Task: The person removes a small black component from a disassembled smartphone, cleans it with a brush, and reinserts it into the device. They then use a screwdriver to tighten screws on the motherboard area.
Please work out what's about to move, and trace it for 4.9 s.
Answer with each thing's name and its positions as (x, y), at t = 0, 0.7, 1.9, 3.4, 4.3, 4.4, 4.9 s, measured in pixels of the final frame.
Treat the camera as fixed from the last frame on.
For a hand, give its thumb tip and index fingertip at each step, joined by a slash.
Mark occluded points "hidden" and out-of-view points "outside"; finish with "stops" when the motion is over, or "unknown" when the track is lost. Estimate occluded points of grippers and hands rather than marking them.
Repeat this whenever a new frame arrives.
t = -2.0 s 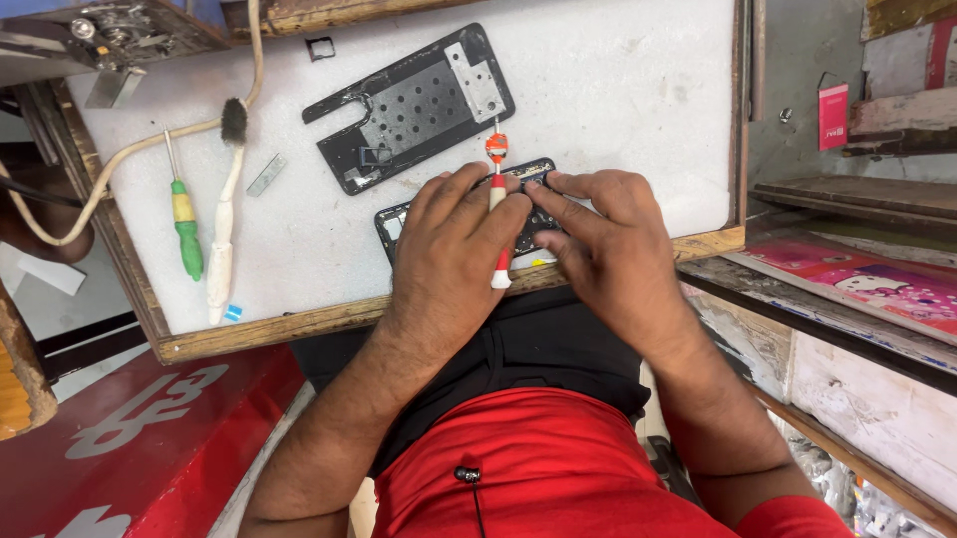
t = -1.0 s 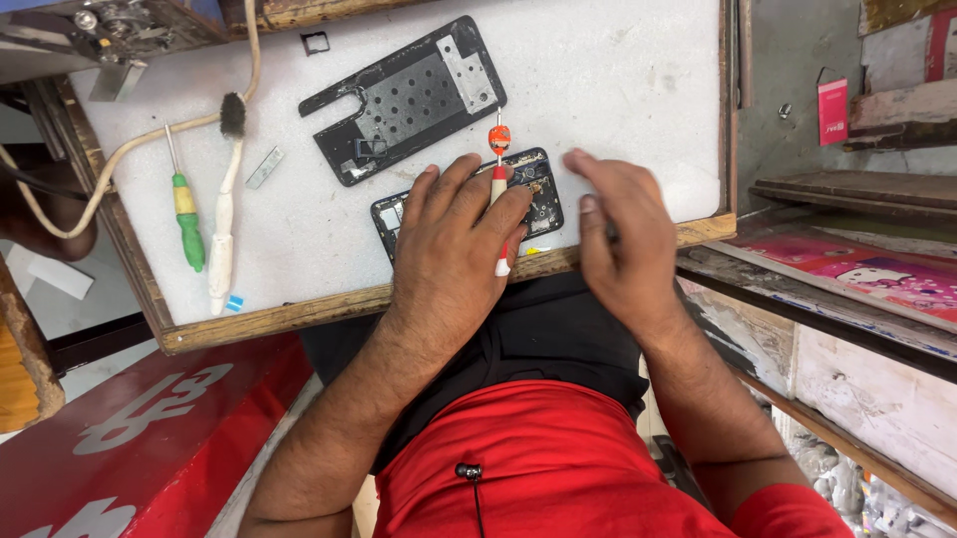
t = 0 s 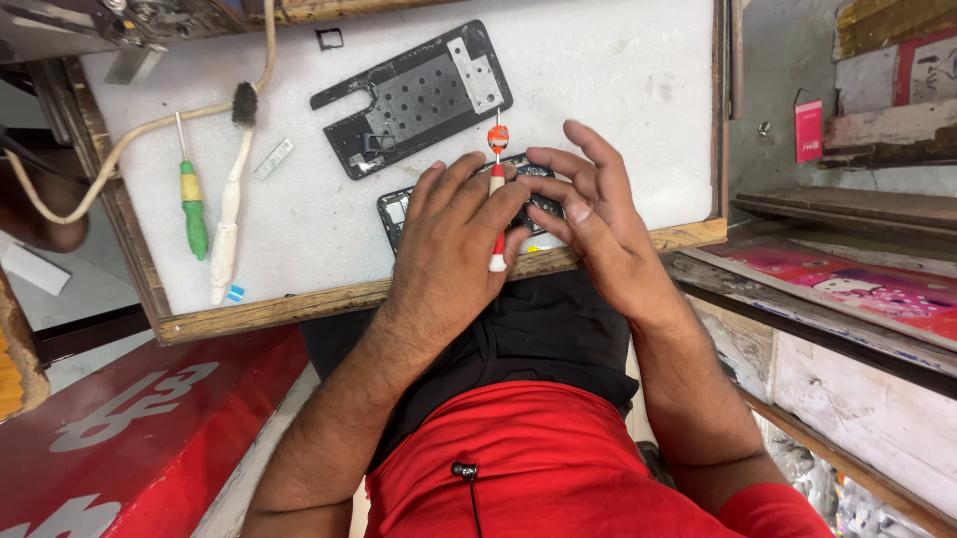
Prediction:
red and white screwdriver with orange magnetizer: (498, 191) (326, 221) (322, 223) (501, 271) (520, 287) stops
left hand: (526, 236)/(524, 185) (331, 218)/(347, 195) (327, 215)/(328, 202) (515, 276)/(530, 236) (539, 277)/(533, 268) stops
right hand: (576, 199)/(575, 126) (544, 214)/(549, 156) (529, 235)/(537, 189) (551, 229)/(536, 190) (561, 217)/(542, 184) stops

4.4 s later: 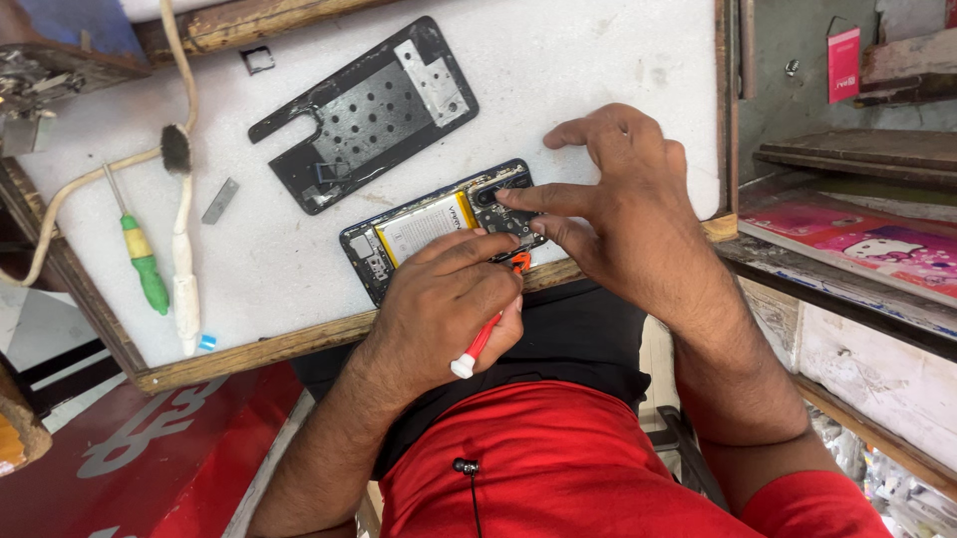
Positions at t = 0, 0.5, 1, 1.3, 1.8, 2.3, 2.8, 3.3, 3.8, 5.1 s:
red and white screwdriver with orange magnetizer: (493, 312) (500, 309) (503, 312) (502, 311) (346, 322) (234, 295) (216, 277) (212, 208) (211, 182) (433, 248)
left hand: (516, 299)/(508, 295) (519, 299)/(512, 288) (518, 296)/(514, 293) (515, 298)/(507, 290) (406, 297)/(385, 288) (293, 278)/(193, 248) (272, 247)/(80, 257) (259, 199)/(78, 203) (252, 177)/(95, 171) (464, 256)/(380, 207)
right hand: (536, 231)/(512, 199) (537, 231)/(516, 202) (534, 240)/(514, 202) (528, 239)/(501, 205) (534, 245)/(499, 190) (543, 260)/(497, 194) (542, 266)/(494, 196) (532, 267)/(495, 198) (534, 267)/(498, 202) (507, 257)/(499, 201)

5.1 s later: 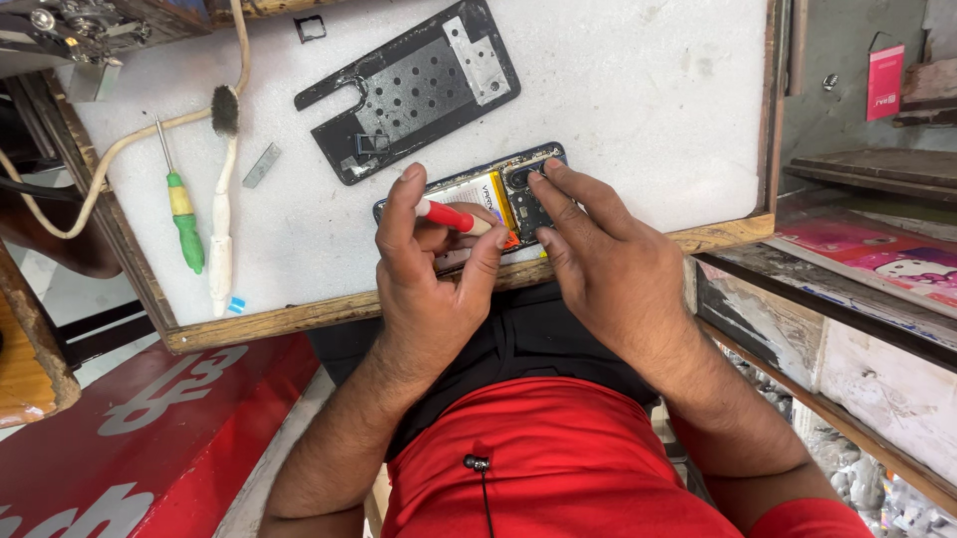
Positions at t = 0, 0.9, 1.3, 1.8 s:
red and white screwdriver with orange magnetizer: (468, 223) (474, 222) (475, 229) (476, 147)
left hand: (497, 234)/(421, 176) (500, 228)/(427, 173) (503, 233)/(435, 192) (500, 163)/(421, 90)

